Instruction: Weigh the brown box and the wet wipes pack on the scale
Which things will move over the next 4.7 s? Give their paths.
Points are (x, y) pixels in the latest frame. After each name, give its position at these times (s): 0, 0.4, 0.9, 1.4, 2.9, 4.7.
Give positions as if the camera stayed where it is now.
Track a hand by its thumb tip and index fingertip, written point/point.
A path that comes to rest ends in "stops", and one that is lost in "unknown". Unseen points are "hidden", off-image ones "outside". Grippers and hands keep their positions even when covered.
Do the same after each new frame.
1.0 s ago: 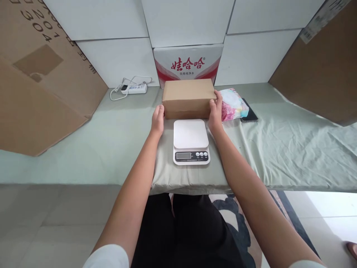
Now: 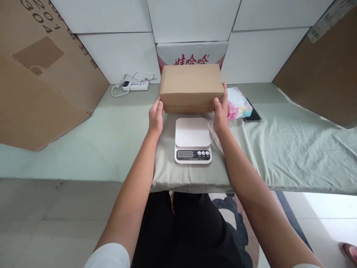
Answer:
small brown cardboard box: (191, 89) (197, 107) (199, 114) (200, 115) (191, 80) (191, 91)
left hand: (160, 100)/(167, 95) (156, 132)/(163, 116) (158, 139)/(166, 121) (159, 141)/(165, 122) (145, 96)/(158, 92) (160, 102)/(168, 97)
right hand: (215, 98)/(218, 82) (229, 129)/(234, 100) (233, 134)/(235, 109) (234, 131)/(235, 110) (226, 94)/(229, 71) unknown

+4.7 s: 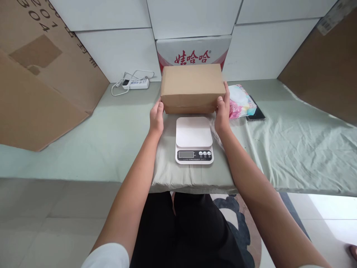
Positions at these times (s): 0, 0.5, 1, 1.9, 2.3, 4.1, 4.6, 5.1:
small brown cardboard box: (192, 89) (199, 110) (202, 116) (202, 117) (201, 117) (193, 98) (192, 91) (190, 85)
left hand: (160, 101)/(168, 96) (153, 137)/(163, 120) (157, 141)/(164, 124) (147, 139)/(157, 121) (155, 138)/(165, 124) (161, 107)/(169, 105) (160, 103)/(168, 100) (158, 94)/(160, 92)

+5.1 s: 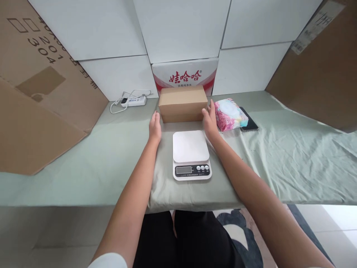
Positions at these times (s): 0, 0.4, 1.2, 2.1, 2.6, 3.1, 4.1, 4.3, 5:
pink and blue wet wipes pack: (230, 115) (225, 114) (224, 122) (198, 152) (189, 143) stops
left hand: (155, 113)/(157, 109) (149, 112)/(148, 109) (193, 139)/(186, 116) (178, 146)/(181, 137) unknown
right hand: (204, 108)/(208, 99) (217, 119)/(236, 101) (220, 119)/(221, 117) (220, 137)/(216, 126) (208, 142)/(205, 128) (206, 141)/(205, 128) (236, 151)/(229, 149) (236, 152)/(230, 150) (212, 163)/(223, 168)

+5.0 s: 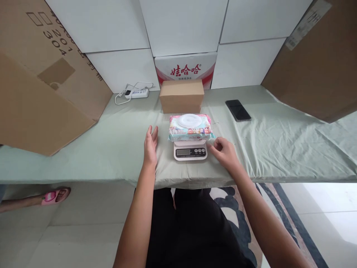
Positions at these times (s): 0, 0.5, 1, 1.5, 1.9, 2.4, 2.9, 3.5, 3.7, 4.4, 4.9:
pink and blue wet wipes pack: (190, 127) (190, 127) (190, 127) (190, 127) (190, 127) (190, 127) (188, 127) (188, 127) (193, 127) (222, 104) (217, 105)
left hand: (147, 131)/(151, 124) (148, 132)/(151, 124) (148, 131)/(152, 124) (151, 132)/(155, 124) (154, 132)/(157, 124) (165, 134)/(162, 122) (172, 139)/(166, 123) (170, 137)/(164, 123) (169, 137)/(164, 123) (169, 135)/(164, 123) (166, 134)/(164, 123)
right hand: (208, 145)/(217, 149) (196, 149)/(208, 149) (207, 142)/(216, 148) (212, 140)/(217, 145) (214, 139)/(216, 139) (206, 141)/(216, 123) (191, 138)/(184, 111) (190, 136)/(180, 118) (196, 135)/(186, 117) (217, 102)/(230, 95) (204, 99)/(218, 93)

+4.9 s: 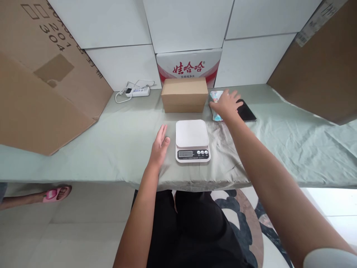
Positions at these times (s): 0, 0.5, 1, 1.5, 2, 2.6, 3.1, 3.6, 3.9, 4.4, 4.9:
small brown cardboard box: (185, 95) (185, 95) (183, 95) (184, 91) (194, 108) (194, 119) (194, 118) (195, 119) (185, 108) (178, 97) (180, 96)
left hand: (168, 136)/(165, 123) (155, 119)/(153, 112) (158, 98)/(160, 95) (161, 96)/(163, 92) (158, 134)/(162, 122) (159, 142)/(161, 130) (148, 141)/(152, 129) (157, 142)/(161, 126) (148, 132)/(154, 119) (155, 102)/(160, 103) (148, 102)/(149, 100)
right hand: (208, 99)/(222, 92) (212, 95)/(216, 89) (206, 96)/(208, 89) (199, 97)/(202, 83) (220, 133)/(236, 105) (221, 142)/(231, 118) (233, 142)/(245, 121) (227, 143)/(233, 120) (216, 128)/(221, 103) (194, 96)/(200, 91) (223, 104)/(232, 93)

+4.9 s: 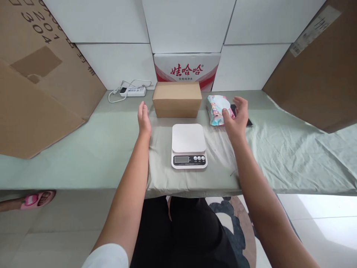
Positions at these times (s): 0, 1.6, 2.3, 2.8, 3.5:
pink and blue wet wipes pack: (220, 110) (219, 124) (194, 133) stops
left hand: (144, 104)/(145, 101) (199, 110)/(190, 121) (159, 118)/(163, 126) (129, 124)/(141, 118) (148, 131)/(155, 122)
right hand: (222, 109)/(231, 99) (234, 118)/(234, 125) (222, 125)/(222, 128) (234, 133)/(231, 130) (199, 146)/(199, 112)

